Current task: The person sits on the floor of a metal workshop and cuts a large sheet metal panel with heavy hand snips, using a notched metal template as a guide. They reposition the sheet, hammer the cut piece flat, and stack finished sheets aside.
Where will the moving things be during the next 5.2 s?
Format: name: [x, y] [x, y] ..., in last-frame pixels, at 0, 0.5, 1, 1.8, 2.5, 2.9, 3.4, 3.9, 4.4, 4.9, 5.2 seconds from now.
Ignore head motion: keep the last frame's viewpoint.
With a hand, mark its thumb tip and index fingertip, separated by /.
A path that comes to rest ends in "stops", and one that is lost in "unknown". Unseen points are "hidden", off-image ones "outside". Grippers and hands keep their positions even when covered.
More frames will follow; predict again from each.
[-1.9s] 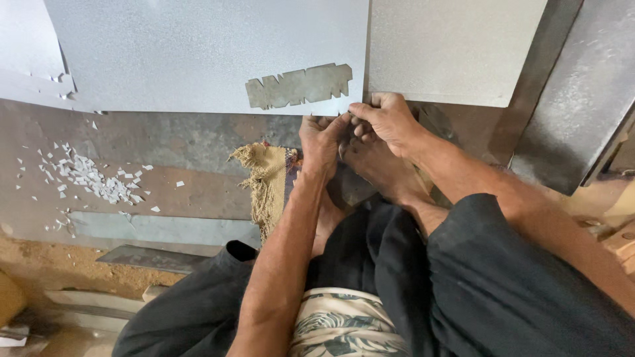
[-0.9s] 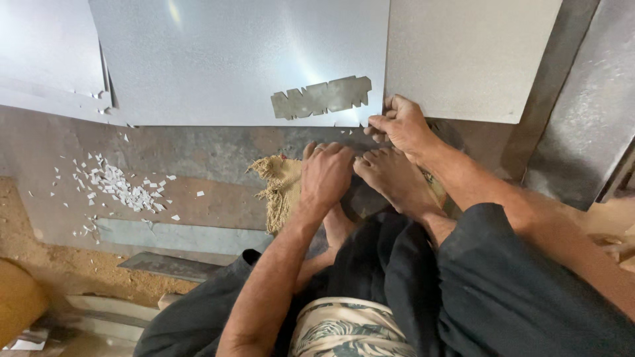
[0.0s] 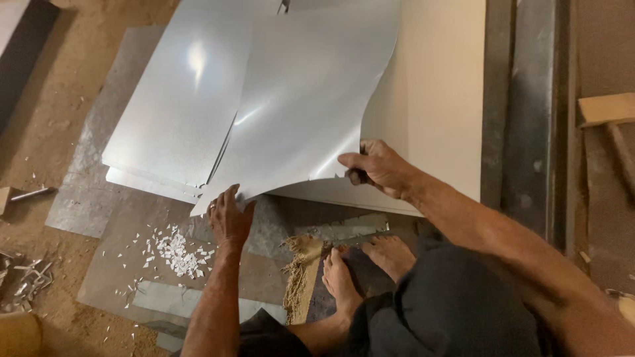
large sheet metal panel: [303, 99] [204, 313] [324, 164] [337, 172] [358, 200] [350, 205] [366, 180] [355, 186] [352, 181] [346, 186] [343, 188]
heavy hand snips: hidden hidden hidden [464, 288] [464, 288] [464, 288] [464, 288] [466, 284] [364, 244] [344, 248] [346, 248]
left hand: [255, 201]/[236, 187] outside [347, 303]/[332, 263] [304, 226]/[288, 202] [254, 259]/[254, 258] [248, 263]/[247, 257] [294, 238]/[291, 234] [302, 231]/[304, 230] [303, 234]/[304, 230] [305, 236]/[300, 236] [303, 234]/[299, 236]
right hand: [343, 159]/[350, 162] outside [413, 249]/[413, 230] [457, 214]/[464, 218] [474, 256]/[476, 253] [466, 251]/[473, 237] [472, 295]/[491, 287] [495, 325]/[506, 316] [416, 265]/[415, 263] [389, 272]/[384, 270] [385, 265]/[387, 255]

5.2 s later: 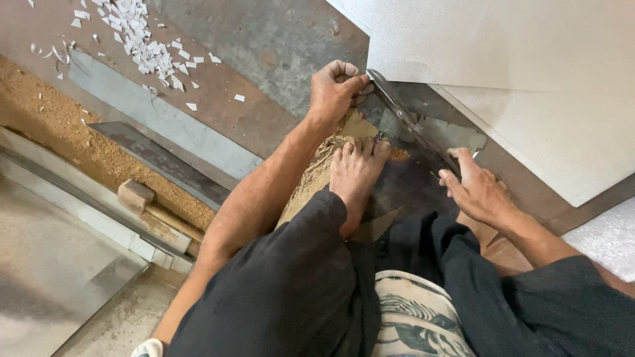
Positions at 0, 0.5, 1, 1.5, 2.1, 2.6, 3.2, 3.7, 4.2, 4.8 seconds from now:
large sheet metal panel: [491, 43] [487, 46] [491, 42] [512, 49] outside [544, 4] [526, 49] stops
heavy hand snips: [414, 127] [414, 127] [413, 124] [533, 221] [509, 317] hidden hidden hidden hidden hidden
steel hammer with wooden handle: hidden hidden hidden hidden [518, 353] [516, 253] [513, 50] [497, 36] [496, 37] [516, 53]
left hand: [365, 76]/[358, 75] [365, 76]/[357, 76] [366, 74]/[358, 75] [350, 73]/[353, 69] [345, 33]/[345, 29] [388, 11]/[380, 3] [372, 45]/[412, 12] stops
right hand: [449, 175]/[455, 158] [444, 176]/[441, 174] [434, 164]/[442, 176] [499, 297]/[511, 302] [498, 331]/[523, 339] [467, 177]/[471, 175] [519, 105]/[535, 81] [503, 84]/[516, 57] [505, 87]/[521, 59] [522, 95]/[539, 71]

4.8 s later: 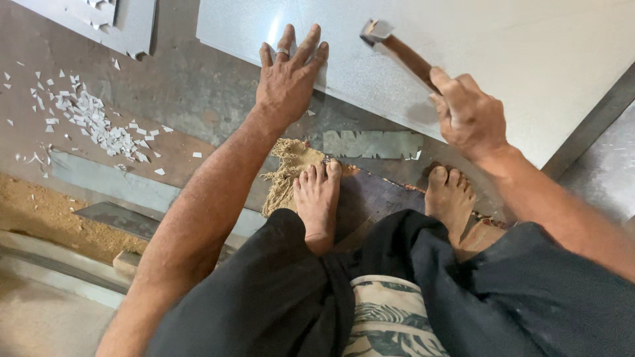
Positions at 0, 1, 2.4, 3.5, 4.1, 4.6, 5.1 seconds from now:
large sheet metal panel: [417, 55] outside outside [348, 39] [351, 36] [367, 16] [430, 79]
steel hammer with wooden handle: [410, 61] [457, 92] hidden hidden hidden hidden [465, 250]
left hand: [296, 83]/[322, 47] [300, 42]/[290, 9] [171, 39]/[163, 27] [175, 88]/[164, 74] [180, 93]/[167, 70] [464, 136]/[474, 141] [441, 107]/[444, 115]
right hand: [433, 94]/[435, 72] [455, 121]/[467, 95] [571, 72]/[521, 68] [485, 134]/[479, 116] [473, 127]/[483, 116] [494, 145]/[494, 120] [428, 195]/[434, 184]

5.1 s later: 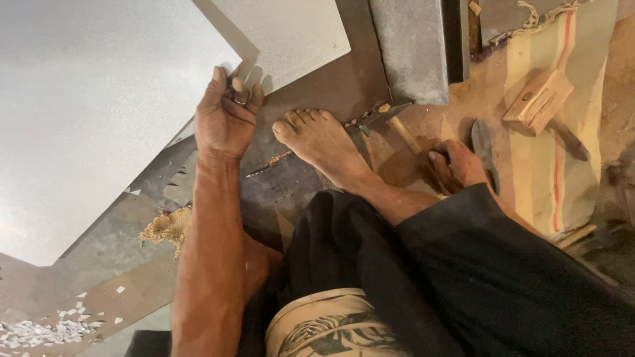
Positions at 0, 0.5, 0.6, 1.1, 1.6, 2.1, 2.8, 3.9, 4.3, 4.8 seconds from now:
large sheet metal panel: [94, 109] [88, 99] [75, 108] [77, 117] [93, 110] [115, 120] [113, 122] [99, 110] [88, 111] [85, 111]
heavy hand snips: [482, 151] [483, 145] [480, 144] [499, 124] [389, 48] [367, 73] [365, 67] [357, 60] [344, 48] [329, 24]
left hand: [215, 72]/[225, 76] [250, 54]/[261, 57] [258, 57]/[264, 55] [269, 46]/[281, 45] [273, 43]/[284, 38] [282, 45]/[298, 42] [283, 42]/[300, 37] [274, 39]/[293, 38] [273, 38]/[293, 39] [278, 45]/[295, 46]
right hand: [303, 141]/[294, 130] [299, 144]/[287, 126] [297, 140]/[290, 125] [312, 130]/[304, 121] [405, 124]/[399, 111] [391, 142]/[385, 116] [385, 134]/[387, 118] [382, 126]/[384, 114] [371, 119]/[369, 106] [361, 106]/[360, 101]

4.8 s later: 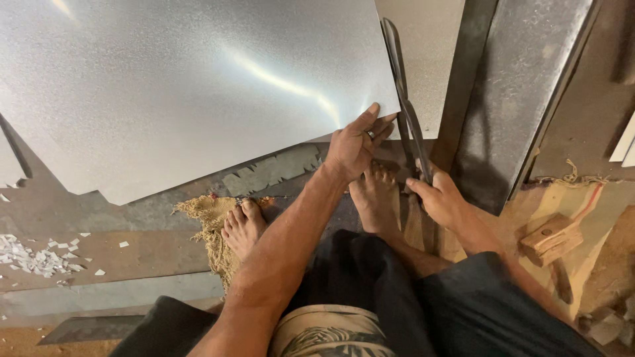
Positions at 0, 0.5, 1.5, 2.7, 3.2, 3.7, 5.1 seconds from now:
large sheet metal panel: [193, 87] [184, 65] [154, 48] [194, 92] [176, 89] [185, 107] [156, 72]
notched metal template: [271, 170] [271, 170] [271, 170] [271, 170] [271, 170] [271, 170] [317, 104]
heavy hand snips: [407, 104] [432, 121] hidden hidden hidden hidden hidden
left hand: [372, 108]/[382, 114] [349, 99]/[367, 107] [240, 102]/[230, 98] [49, 185]/[38, 175] [88, 188]/[75, 177] [95, 196]/[77, 185] [303, 127]/[300, 90]
right hand: [411, 181]/[410, 176] [428, 209]/[430, 177] [527, 145]/[533, 132] [378, 67]/[379, 70] [375, 89]/[374, 74] [368, 104]/[370, 79] [350, 115]/[351, 87]

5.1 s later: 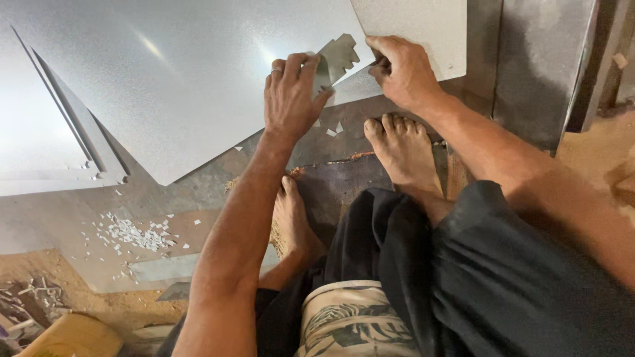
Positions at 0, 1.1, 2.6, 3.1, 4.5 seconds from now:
large sheet metal panel: [189, 69] [195, 87] [204, 96] [212, 93] [243, 66]
left hand: [328, 95]/[316, 57] [338, 92]/[335, 63] [350, 69]/[359, 69] [349, 72]/[359, 68] [348, 64]/[356, 62]
right hand: [374, 71]/[368, 41] [378, 66]/[376, 46] [379, 66]/[362, 29] [380, 65]/[381, 43] [604, 121]/[619, 127]

